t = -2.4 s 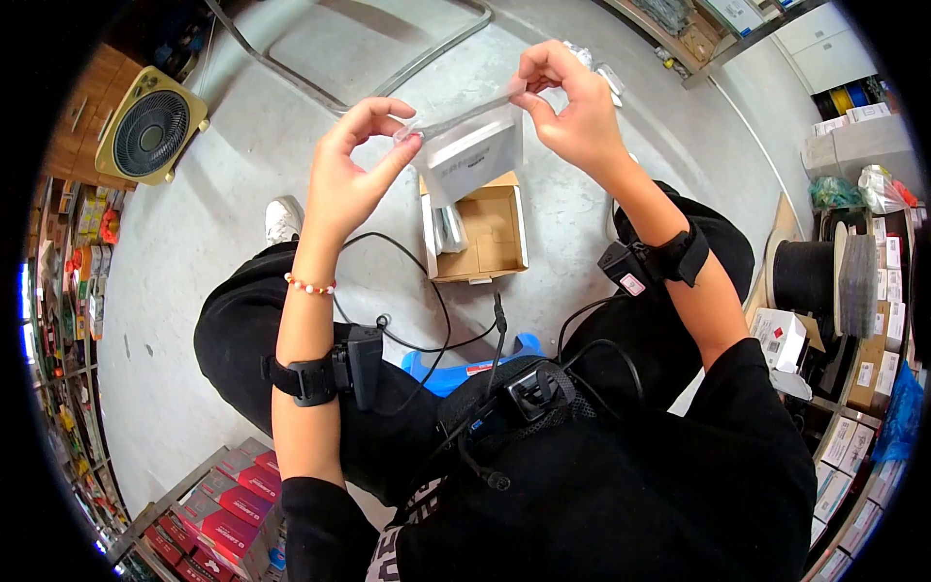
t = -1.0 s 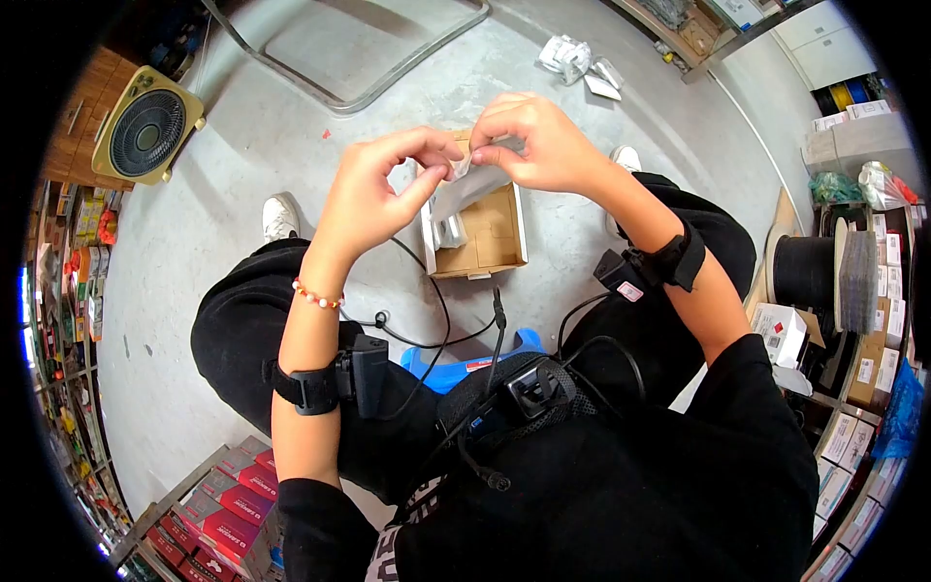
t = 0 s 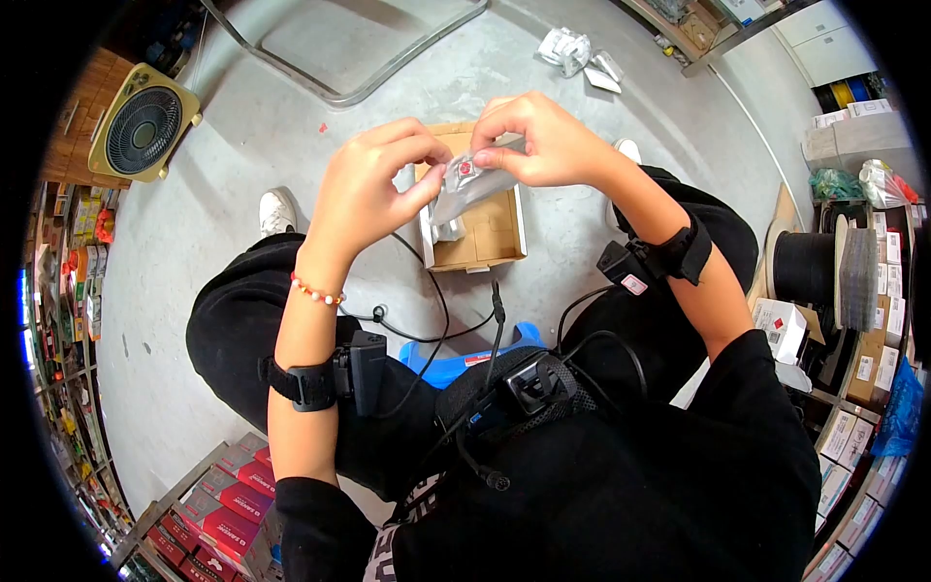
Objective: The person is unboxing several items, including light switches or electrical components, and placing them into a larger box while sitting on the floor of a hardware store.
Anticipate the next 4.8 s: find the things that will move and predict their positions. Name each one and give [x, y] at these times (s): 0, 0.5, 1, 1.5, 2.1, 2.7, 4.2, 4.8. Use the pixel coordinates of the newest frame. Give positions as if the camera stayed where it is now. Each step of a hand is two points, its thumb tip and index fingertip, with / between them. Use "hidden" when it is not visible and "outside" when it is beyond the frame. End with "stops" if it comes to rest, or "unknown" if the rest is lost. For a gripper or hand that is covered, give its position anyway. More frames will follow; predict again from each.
white switch in clear plastic bag: [471, 188] [471, 205] [472, 220] [472, 221] [479, 226] [485, 213] [462, 223] [435, 220]
left hand: [439, 170]/[439, 162] [451, 214]/[446, 191] [446, 244]/[430, 226] [444, 234]/[432, 220] [454, 236]/[431, 219] [466, 220]/[455, 188] [442, 197]/[433, 191] [433, 189]/[421, 182]
right hand: [486, 163]/[482, 158] [485, 178]/[485, 171] [483, 210]/[472, 204] [484, 207]/[481, 200] [491, 221]/[487, 211] [506, 195]/[509, 188] [523, 223]/[504, 206] [483, 200]/[453, 164]

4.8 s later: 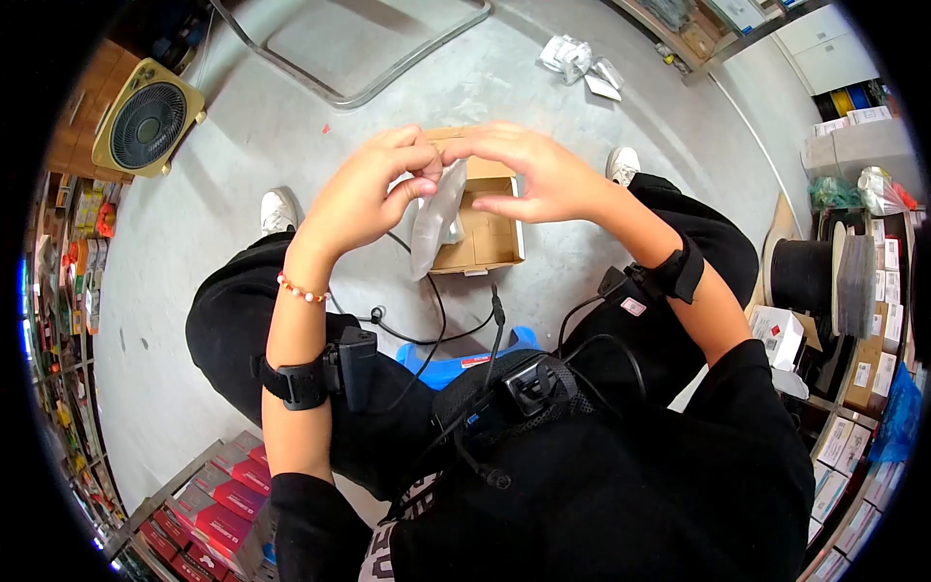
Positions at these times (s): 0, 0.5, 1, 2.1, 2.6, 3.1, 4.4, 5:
white switch in clear plastic bag: [436, 218] [436, 205] [464, 176] [467, 176] [468, 200] [462, 214] [451, 190] [451, 166]
left hand: [434, 187]/[423, 180] [422, 172]/[402, 182] [406, 161]/[400, 162] [417, 130]/[421, 158] [417, 147]/[415, 159] [407, 175]/[420, 148] [410, 175]/[410, 159] [401, 142]/[400, 135]
right hand: [483, 199]/[455, 163] [495, 198]/[479, 180] [528, 165]/[509, 144] [524, 153]/[525, 145] [554, 163]/[517, 151] [546, 177]/[507, 167] [505, 144]/[500, 142] [512, 124]/[500, 119]

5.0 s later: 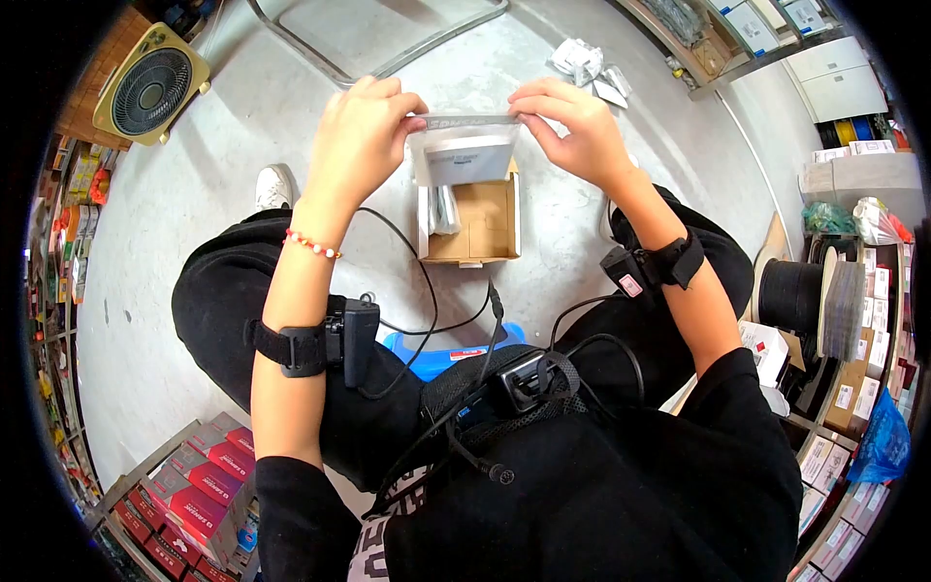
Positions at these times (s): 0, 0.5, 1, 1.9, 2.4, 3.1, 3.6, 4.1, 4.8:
white switch in clear plastic bag: [465, 151] [474, 153] [474, 156] [488, 165] [474, 186] [472, 171] [478, 128] [466, 201] [458, 213]
left hand: [418, 122]/[417, 115] [418, 146]/[422, 127] [426, 162]/[426, 138] [473, 149]/[478, 107] [481, 159]/[482, 117] [495, 141]/[492, 116] [456, 131]/[451, 124] [437, 139]/[435, 117] [392, 136]/[397, 129]
right hand: [530, 116]/[520, 110] [528, 116]/[524, 106] [535, 120]/[532, 116] [498, 149]/[494, 124] [486, 162]/[490, 152] [498, 122]/[501, 119] [497, 122]/[482, 101] [473, 191]/[488, 186] [462, 191]/[470, 188]

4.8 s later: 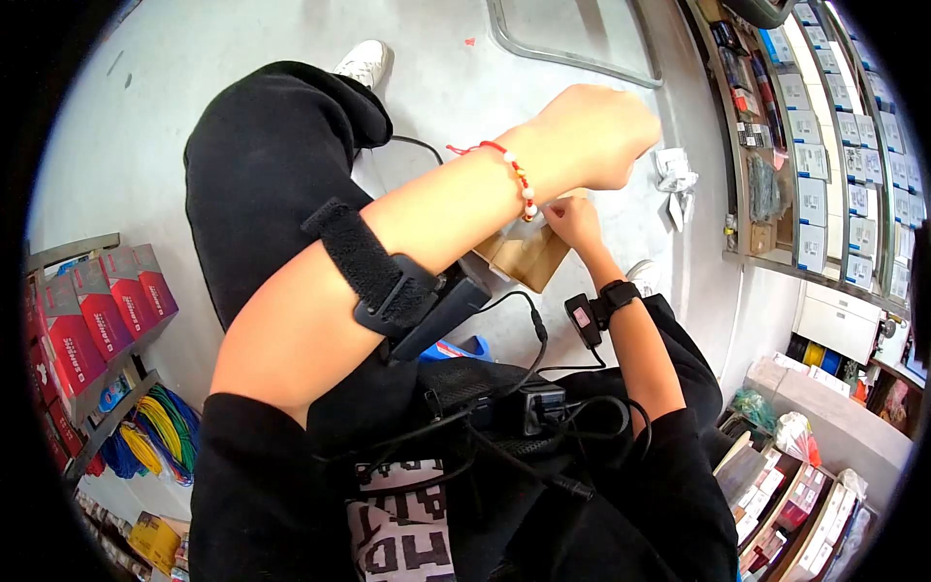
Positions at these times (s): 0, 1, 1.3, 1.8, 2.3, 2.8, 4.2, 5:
left hand: [612, 152]/[615, 149] [724, 88]/[737, 151] [678, 36]/[764, 149] [670, 34]/[755, 143] [674, 56]/[724, 130] [687, 53]/[724, 117] [714, 60]/[734, 118] unknown
right hand: [546, 209]/[551, 211] [515, 225]/[531, 230] [517, 228]/[518, 226] [535, 209]/[531, 212] [685, 193]/[632, 162] [814, 274]/[751, 176] unknown

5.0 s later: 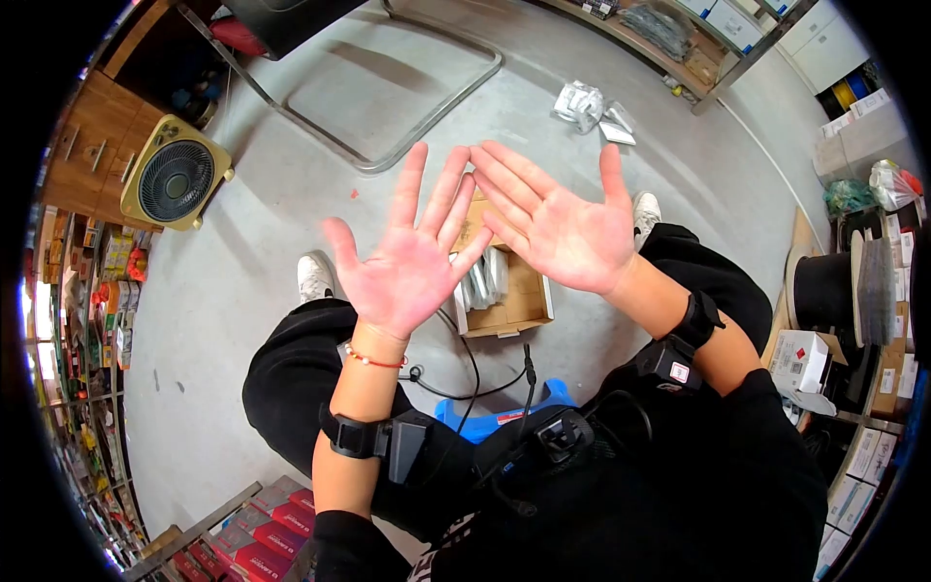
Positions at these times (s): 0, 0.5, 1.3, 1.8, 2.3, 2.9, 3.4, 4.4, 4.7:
white square wall plate with center hole: [617, 132] [617, 132] [617, 132] [617, 132] [617, 132] [617, 132] [612, 135] [448, 240] [468, 260]

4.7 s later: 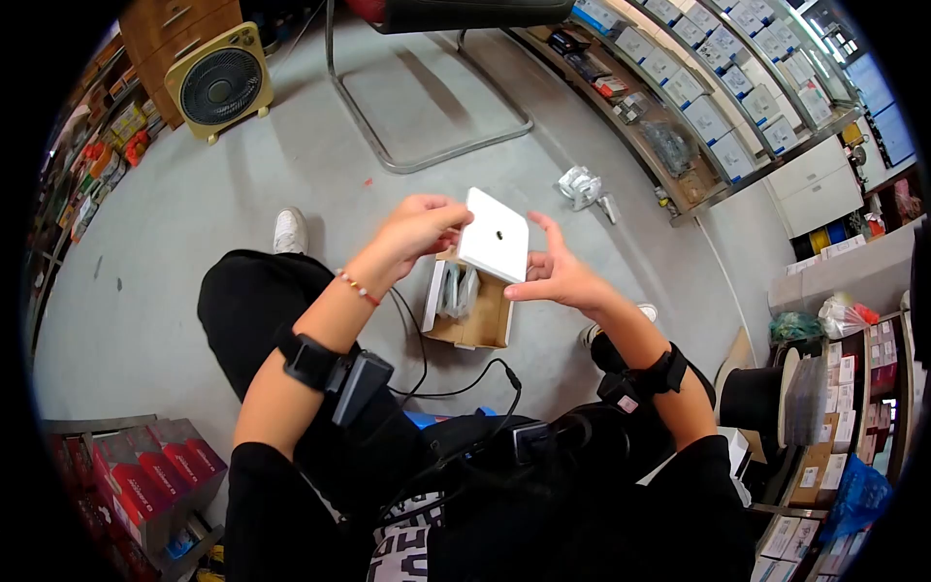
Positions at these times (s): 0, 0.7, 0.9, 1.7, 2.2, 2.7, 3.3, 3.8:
white square wall plate with center hole: [495, 236] [565, 225] [553, 224] [516, 219] [511, 230] [521, 245] [500, 277] hidden
left hand: [470, 214]/[470, 220] [496, 197]/[498, 203] [500, 188]/[486, 163] [496, 230]/[505, 203] [498, 244]/[509, 217] [493, 252]/[519, 233] [471, 232]/[479, 213] [449, 242]/[454, 225]
right hand: [509, 291]/[528, 220] [612, 241]/[519, 231] [606, 235]/[514, 233] [555, 226]/[493, 248] [545, 245]/[487, 248] [553, 267]/[520, 189] [496, 302]/[499, 249] [475, 316]/[488, 272]

